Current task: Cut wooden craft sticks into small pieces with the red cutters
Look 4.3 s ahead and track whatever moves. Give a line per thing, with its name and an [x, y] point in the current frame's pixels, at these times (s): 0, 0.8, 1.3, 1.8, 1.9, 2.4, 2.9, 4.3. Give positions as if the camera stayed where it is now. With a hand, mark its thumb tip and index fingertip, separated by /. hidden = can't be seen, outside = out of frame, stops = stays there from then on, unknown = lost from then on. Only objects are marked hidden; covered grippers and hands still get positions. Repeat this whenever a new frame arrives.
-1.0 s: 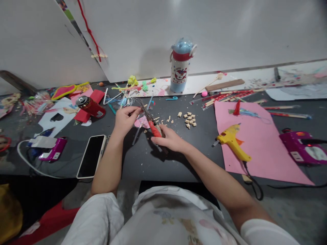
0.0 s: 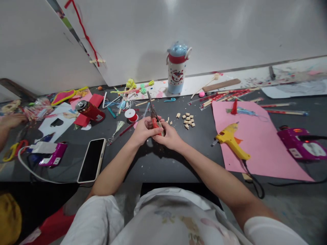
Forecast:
left hand: [163, 131]/[161, 119] [166, 134]/[162, 120] [170, 139]/[163, 118] [171, 136]/[164, 118] [171, 137]/[163, 118] [172, 135]/[163, 122] [170, 135]/[162, 123] [167, 128]/[162, 121]
right hand: [152, 137]/[154, 127] [153, 139]/[154, 124] [154, 140]/[155, 117] [157, 135]/[157, 121] [156, 136]/[156, 124] [154, 136]/[155, 123] [155, 136]/[154, 122] [152, 139]/[152, 120]

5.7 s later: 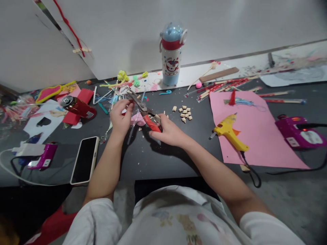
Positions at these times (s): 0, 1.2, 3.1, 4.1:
red-handled cutters: [147, 117] [145, 121] [154, 110] [147, 113]
left hand: [133, 105]/[134, 103] [133, 107]/[132, 117] [135, 104]/[141, 109] [157, 124]/[151, 107]
right hand: [150, 134]/[155, 123] [153, 128]/[152, 122] [152, 118]/[150, 129] [154, 129]/[151, 108]

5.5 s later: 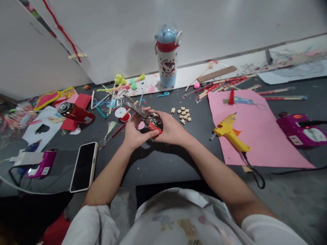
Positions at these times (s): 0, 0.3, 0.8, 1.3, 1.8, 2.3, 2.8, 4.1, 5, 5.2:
short wooden craft stick piece: hidden hidden hidden hidden hidden [132, 108] [132, 109] [132, 108] [134, 107] [139, 102]
left hand: [160, 134]/[150, 110] [158, 134]/[152, 110] [160, 136]/[154, 114] [160, 135]/[153, 115] [145, 119]/[136, 103] [129, 114]/[132, 113] [128, 115]/[133, 114] [129, 115]/[132, 117] [129, 111]/[131, 111] [140, 114]/[140, 109]
right hand: [153, 135]/[152, 114] [153, 134]/[152, 119] [152, 134]/[152, 118] [151, 134]/[153, 122] [154, 130]/[158, 121] [154, 135]/[155, 120] [154, 136]/[154, 121] [151, 137]/[155, 128] [148, 137]/[155, 132] [147, 132]/[154, 131]

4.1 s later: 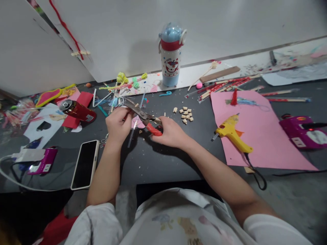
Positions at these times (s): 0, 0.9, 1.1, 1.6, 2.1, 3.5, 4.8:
red-handled cutters: [148, 122] [147, 121] [153, 118] [151, 116] [151, 116] [147, 121] [146, 124]
short wooden craft stick piece: [135, 107] [137, 105] [142, 101] hidden hidden [136, 106] [135, 109]
left hand: [131, 113]/[135, 115] [132, 109]/[134, 109] [143, 113]/[143, 108] [161, 124]/[159, 118] [160, 124]/[158, 120] [130, 113]/[135, 115] [128, 115]/[130, 119]
right hand: [153, 136]/[158, 127] [150, 136]/[157, 131] [150, 131]/[156, 130] [151, 131]/[152, 125] [151, 131]/[150, 122] [153, 135]/[156, 121] [151, 138]/[156, 128]

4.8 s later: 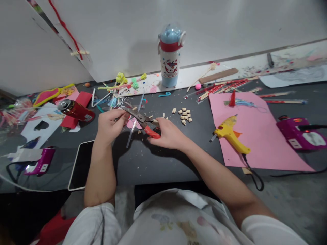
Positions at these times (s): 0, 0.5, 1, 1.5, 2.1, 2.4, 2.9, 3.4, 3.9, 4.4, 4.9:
red-handled cutters: [145, 125] [144, 125] [148, 120] [147, 118] [147, 118] [147, 117] [151, 113] [168, 105] [175, 99] stops
short wooden craft stick piece: [133, 110] [132, 110] [140, 103] hidden hidden hidden hidden [149, 117] stops
left hand: [127, 115]/[129, 119] [128, 115]/[125, 125] [126, 108]/[137, 110] [158, 129]/[156, 119] [157, 123]/[154, 121] [157, 123]/[155, 120] [156, 118]/[155, 119] [145, 101]/[145, 100] [146, 93]/[143, 90] [144, 90]/[144, 92] [148, 91]/[152, 91]
right hand: [150, 138]/[155, 129] [150, 139]/[155, 129] [147, 134]/[154, 131] [149, 134]/[149, 123] [149, 128]/[150, 130] [148, 129]/[151, 131] [151, 126]/[153, 129] [160, 114]/[162, 117] [166, 107]/[167, 110] stops

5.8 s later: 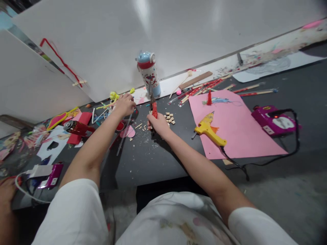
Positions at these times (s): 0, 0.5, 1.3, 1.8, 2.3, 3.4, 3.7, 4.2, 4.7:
red-handled cutters: [154, 108] [153, 108] [155, 106] [161, 103] [177, 98] [176, 100] [175, 100] stops
left hand: [133, 106]/[135, 107] [135, 108]/[135, 109] [138, 113]/[137, 112] [142, 123]/[141, 123] [131, 126]/[136, 125] [138, 130]/[145, 130] [139, 130]/[146, 127] [140, 131]/[148, 127] [142, 133]/[151, 127]
right hand: [147, 117]/[149, 120] [147, 117]/[149, 120] [148, 116]/[150, 118] [153, 110]/[155, 114] [168, 99]/[167, 105] [167, 101]/[165, 106] stops

